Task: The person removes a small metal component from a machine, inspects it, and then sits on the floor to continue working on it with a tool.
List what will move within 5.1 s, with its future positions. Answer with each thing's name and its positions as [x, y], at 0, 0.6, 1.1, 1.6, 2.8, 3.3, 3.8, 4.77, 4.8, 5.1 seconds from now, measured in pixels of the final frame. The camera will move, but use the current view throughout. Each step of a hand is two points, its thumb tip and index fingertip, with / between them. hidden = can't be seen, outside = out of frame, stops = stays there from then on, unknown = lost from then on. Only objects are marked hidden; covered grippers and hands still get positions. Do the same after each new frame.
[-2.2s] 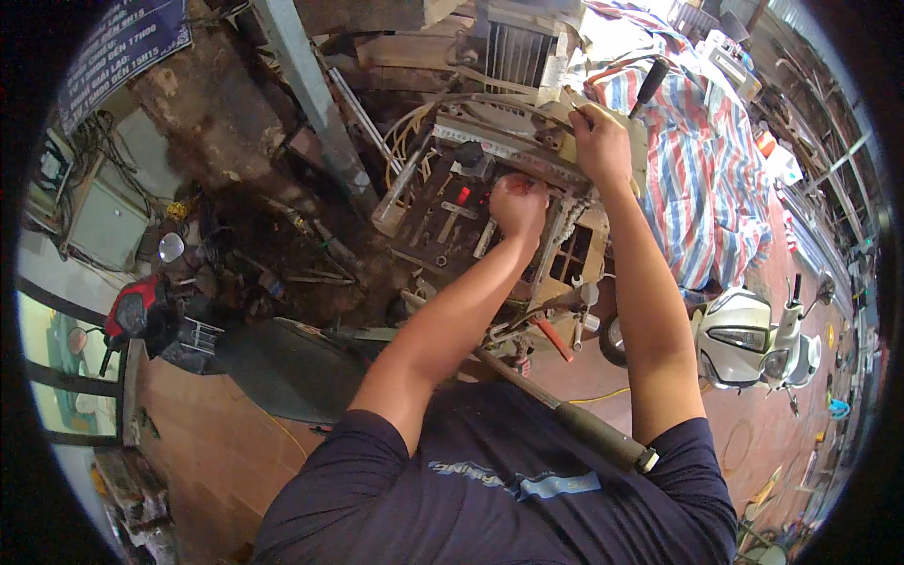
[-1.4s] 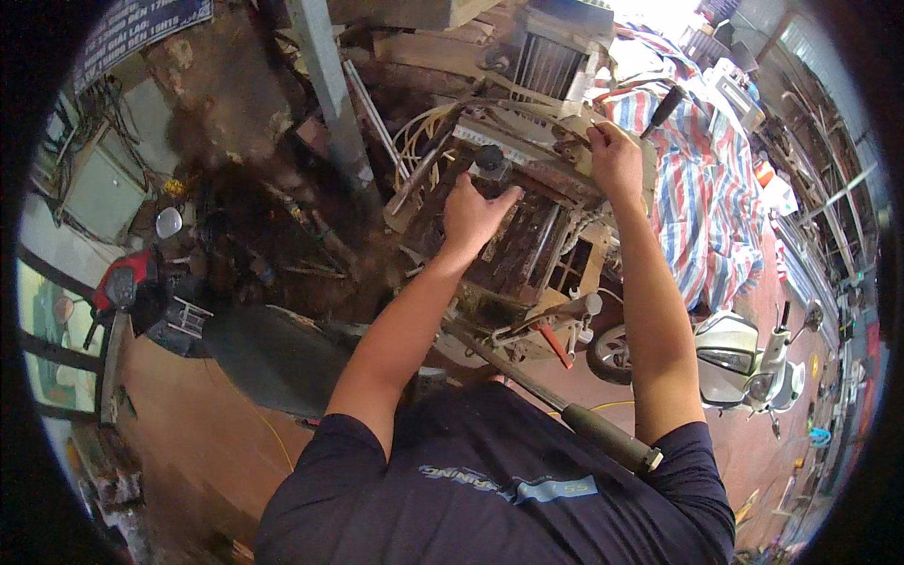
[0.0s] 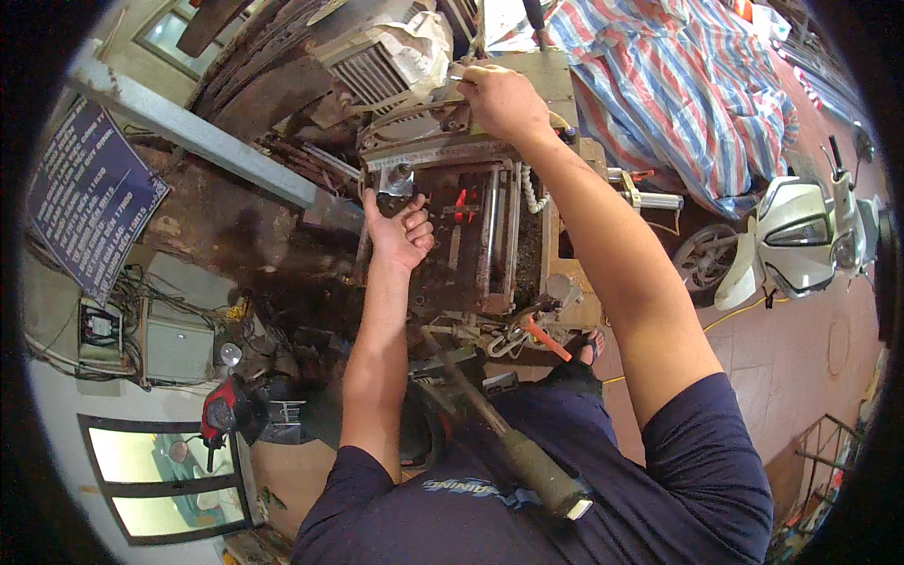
thin metal hex key: [458, 79] [469, 71] hidden hidden hidden hidden hidden [440, 98] [440, 102] [475, 183]
left hand: [368, 190]/[418, 201] [394, 363]/[390, 365] [425, 406]/[415, 410] [426, 407]/[415, 410] [458, 228]/[447, 229] [426, 197]/[399, 214] [415, 197]/[404, 214] [451, 236]/[461, 225] [452, 236]/[461, 225] [469, 239]/[472, 231]
right hand: [463, 86]/[470, 81] [468, 77]/[476, 72] [473, 75]/[481, 69] [473, 71]/[484, 65] [451, 91]/[456, 95] [456, 91]/[461, 93] [454, 90]/[458, 89] [446, 101]/[435, 101] [446, 104]/[433, 102] [498, 172]/[486, 169]

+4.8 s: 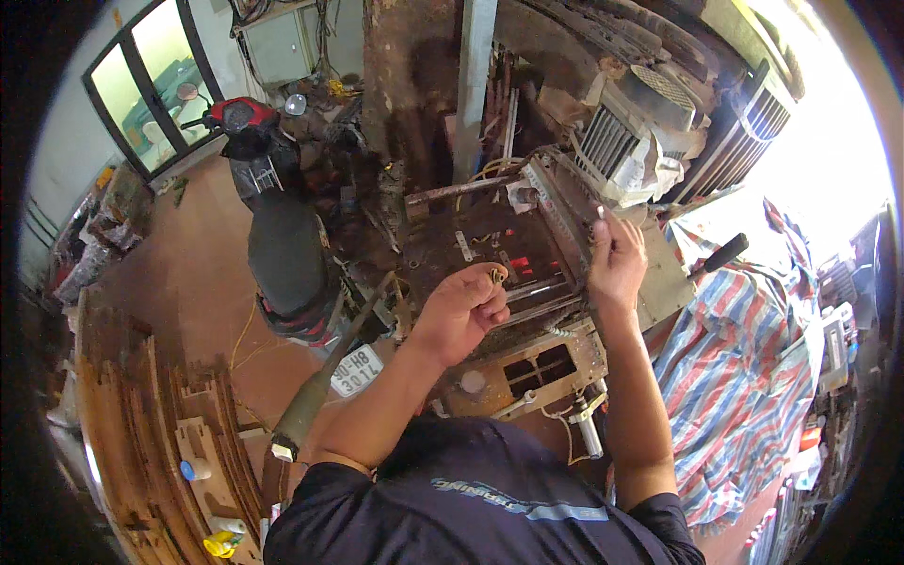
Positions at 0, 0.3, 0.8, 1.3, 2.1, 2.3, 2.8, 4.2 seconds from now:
small square metal bracket: [497, 274] [496, 285] [507, 311] [487, 308] [456, 303] [459, 304] [460, 308] hidden
thin metal hex key: [600, 213] [540, 275] [521, 311] [536, 293] [543, 289] [545, 290] [537, 296] [534, 297]
left hand: [485, 277]/[498, 279] [489, 289]/[497, 288] [498, 312]/[503, 310] [486, 299]/[495, 293] [418, 271]/[476, 267] [440, 280]/[481, 269] [452, 289]/[471, 273] [430, 287]/[445, 284]
right hand: [601, 220]/[598, 207] [557, 291]/[557, 280] [540, 322]/[538, 310] [554, 305]/[551, 294] [558, 300]/[558, 290] [559, 301]/[559, 291] [553, 306]/[551, 296] [551, 307]/[551, 298]

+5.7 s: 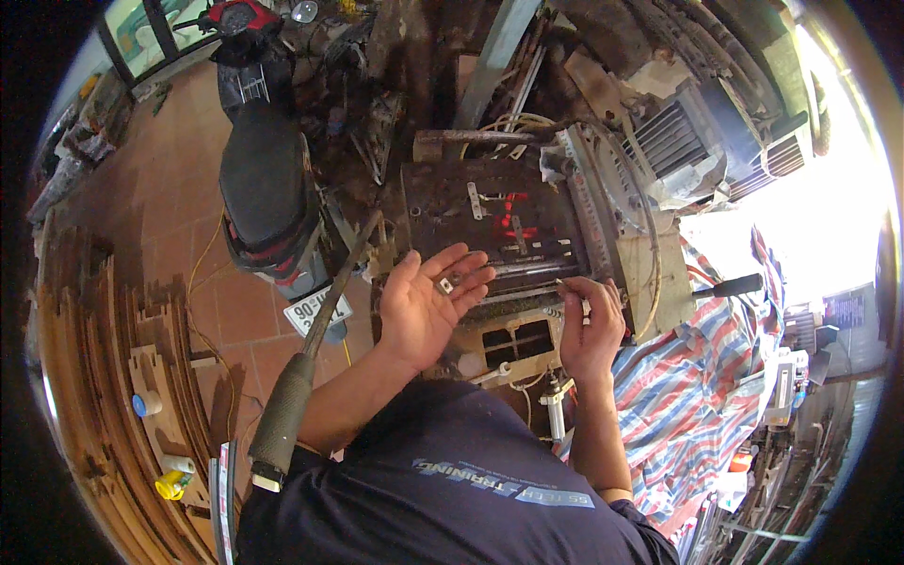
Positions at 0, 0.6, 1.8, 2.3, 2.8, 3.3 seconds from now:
small square metal bracket: [448, 282] [482, 297] [542, 296] [552, 291] [546, 299] [529, 317]
thin metal hex key: [561, 282] [513, 320] hidden [532, 297] hidden hidden
left hand: [412, 249]/[465, 247] [431, 260]/[501, 259] [530, 300]/[540, 297] [515, 304]/[519, 304] [532, 340]/[530, 285] [522, 331]/[522, 300]
right hand: [577, 294]/[573, 283] [507, 319]/[506, 284] [557, 291]/[540, 290] [570, 285]/[553, 285] [560, 301]/[543, 298] [537, 320]/[522, 311]

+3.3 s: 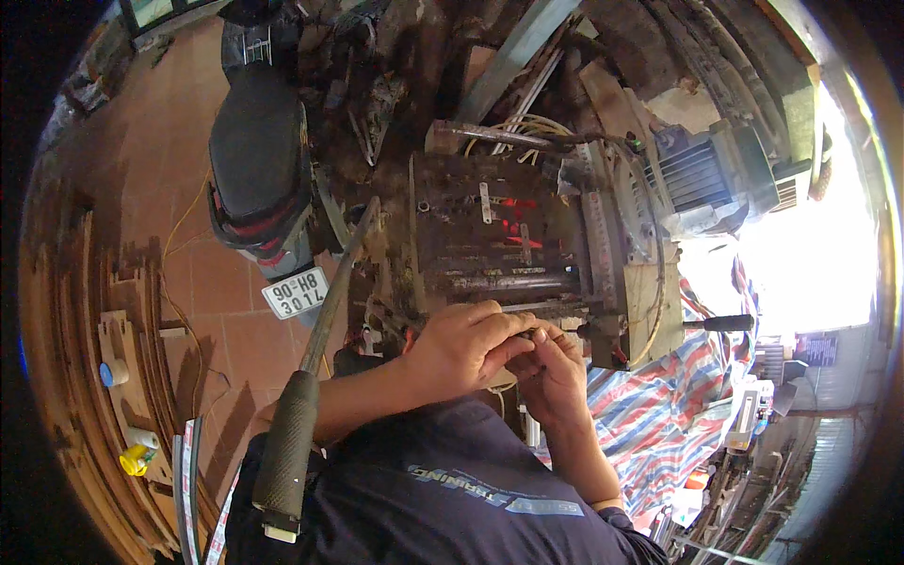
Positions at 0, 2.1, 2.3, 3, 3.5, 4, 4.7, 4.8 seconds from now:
right hand: [540, 336]/[525, 325] [746, 369]/[741, 336] [748, 376]/[738, 344] [735, 372]/[729, 334] [642, 348]/[662, 344] [639, 348]/[652, 338] [612, 333]/[626, 326] [612, 333]/[626, 326]

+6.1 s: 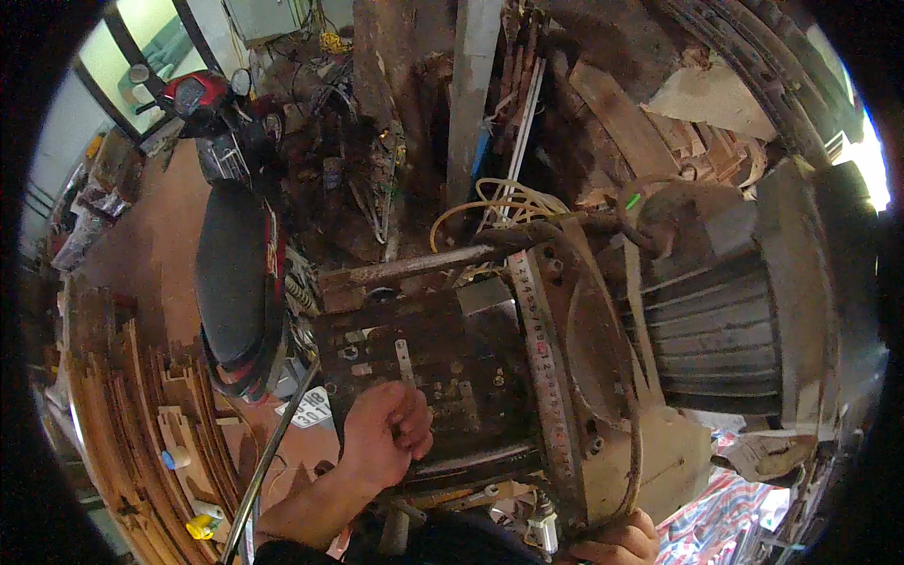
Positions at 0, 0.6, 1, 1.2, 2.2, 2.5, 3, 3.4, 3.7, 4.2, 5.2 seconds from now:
thin metal hex key: hidden hidden [578, 564] [574, 563] outside [583, 564] [592, 564] hidden hidden hidden [440, 334]
left hand: [395, 385]/[390, 417] [406, 369]/[412, 392] [437, 315]/[444, 329] [449, 306]/[447, 328] [433, 280]/[442, 302] [438, 283]/[447, 310] [464, 274]/[464, 323] [458, 286]/[466, 305] [423, 304]/[439, 304] [353, 337]/[374, 362] [430, 350]/[423, 342]
right hand: [557, 551]/[575, 546] [579, 561]/[581, 545] [568, 561]/[577, 543] [562, 562]/[577, 546] outside/[583, 550] outside/[581, 545] outside/[594, 534] outside/[595, 526] [608, 541]/[603, 523] [622, 540]/[619, 529] [467, 316]/[451, 314]

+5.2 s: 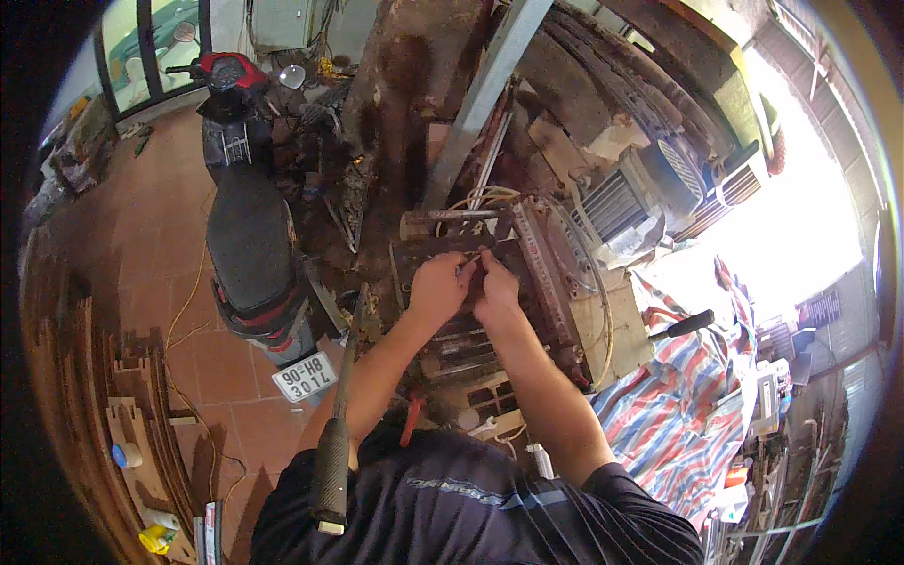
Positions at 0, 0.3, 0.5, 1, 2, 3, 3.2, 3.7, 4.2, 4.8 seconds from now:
left hand: [470, 265]/[462, 264] [466, 250]/[454, 252] [465, 252]/[452, 256] [463, 254]/[450, 262] [465, 239]/[453, 247] [466, 241]/[464, 261] [470, 256]/[457, 256] [459, 243]/[446, 252] [453, 247]/[445, 258] [446, 245]/[440, 255]

